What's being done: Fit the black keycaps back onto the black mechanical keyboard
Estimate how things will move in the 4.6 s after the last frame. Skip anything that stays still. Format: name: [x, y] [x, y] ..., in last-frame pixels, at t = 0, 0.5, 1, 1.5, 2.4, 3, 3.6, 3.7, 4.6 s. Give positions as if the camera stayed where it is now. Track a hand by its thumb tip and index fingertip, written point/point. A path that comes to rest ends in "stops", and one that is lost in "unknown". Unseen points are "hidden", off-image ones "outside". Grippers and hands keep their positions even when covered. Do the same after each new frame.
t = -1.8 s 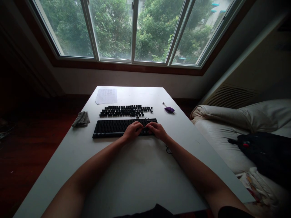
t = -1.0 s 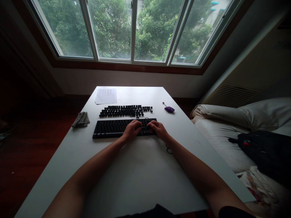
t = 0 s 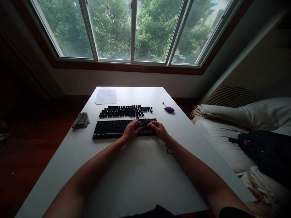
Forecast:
left hand: [141, 128]/[141, 126] [141, 128]/[141, 127] [140, 128]/[142, 127] [141, 128]/[142, 128] [141, 129]/[143, 128] [141, 129]/[143, 129] [141, 129]/[143, 129] [141, 129]/[143, 129] [142, 132]/[144, 132]

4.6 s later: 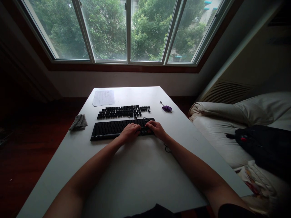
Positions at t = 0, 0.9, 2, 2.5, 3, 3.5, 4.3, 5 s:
wire keycap puller: [145, 125] [155, 120] [153, 121] [148, 122] [147, 123] [151, 121] [146, 116] [146, 115]
black keycap: hidden [147, 123] [146, 124] [143, 124] [145, 123] [148, 118] [143, 112] [143, 111]
left hand: [139, 132]/[141, 131] [140, 132]/[143, 128] [140, 132]/[143, 129] [143, 128]/[142, 123] [143, 129]/[145, 124] [142, 128]/[144, 124] [140, 134]/[142, 130] [140, 133]/[142, 130]
right hand: [148, 124]/[147, 126] [160, 116]/[158, 117] [158, 116]/[156, 118] [150, 123]/[148, 122] [148, 125]/[147, 123] [149, 121]/[148, 118] [144, 114]/[143, 112] [145, 114]/[143, 111]

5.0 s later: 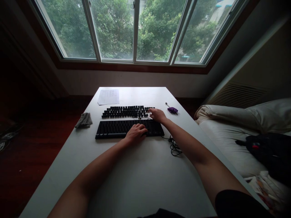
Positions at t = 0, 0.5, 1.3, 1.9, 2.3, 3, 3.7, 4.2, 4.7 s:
wire keycap puller: [152, 117] [153, 118] hidden hidden hidden hidden [118, 119] [114, 122] [114, 125]
black keycap: [149, 113] [150, 113] [147, 115] [147, 116] [147, 115] [139, 118] stops
left hand: [146, 135]/[148, 132] [147, 135]/[149, 132] [145, 135]/[148, 132] [146, 135]/[148, 132] [146, 135]/[148, 132] [104, 124]/[106, 123] [104, 127]/[105, 127] [104, 127]/[105, 126] [100, 128]/[101, 127]
right hand: [151, 115]/[149, 112] [150, 116]/[150, 113] [148, 116]/[148, 114] [148, 116]/[148, 114] [148, 115]/[148, 113] [140, 103]/[139, 111] [116, 118]/[118, 118] [114, 124]/[116, 124] [114, 126]/[115, 126]

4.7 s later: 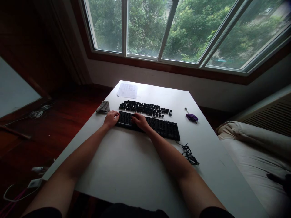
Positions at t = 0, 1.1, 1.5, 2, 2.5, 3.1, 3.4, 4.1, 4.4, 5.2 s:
wire keycap puller: [132, 117] [114, 112] [116, 116] [123, 112] [125, 110] stops
left hand: [119, 116]/[120, 116] [115, 117]/[117, 116] [115, 115]/[118, 115] [118, 114]/[120, 115] [120, 115]/[121, 111] [120, 114]/[122, 114] [120, 114]/[121, 115] [122, 115]/[122, 112] [122, 114]/[122, 111] [119, 112]/[118, 110]
right hand: [132, 118]/[133, 118] [113, 117]/[114, 117] [116, 119]/[116, 119] [122, 113]/[123, 113] [125, 112]/[126, 112] [126, 112]/[127, 113] [125, 113]/[126, 113] [126, 112]/[126, 112] [125, 113]/[125, 113] [128, 112]/[129, 112]

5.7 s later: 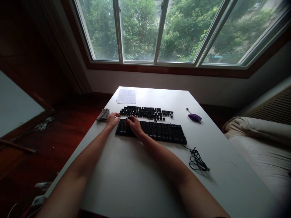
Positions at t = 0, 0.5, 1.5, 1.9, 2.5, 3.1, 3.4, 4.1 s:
wire keycap puller: [126, 119] [127, 119] [123, 121] [120, 126] [120, 127] [121, 126] [122, 124] [123, 121]
right hand: [127, 119]/[128, 120] [127, 120]/[128, 120] [122, 124]/[122, 124] [120, 130]/[120, 128] [120, 131]/[121, 131] [121, 129]/[122, 129] [121, 128]/[123, 129] [123, 125]/[124, 126]

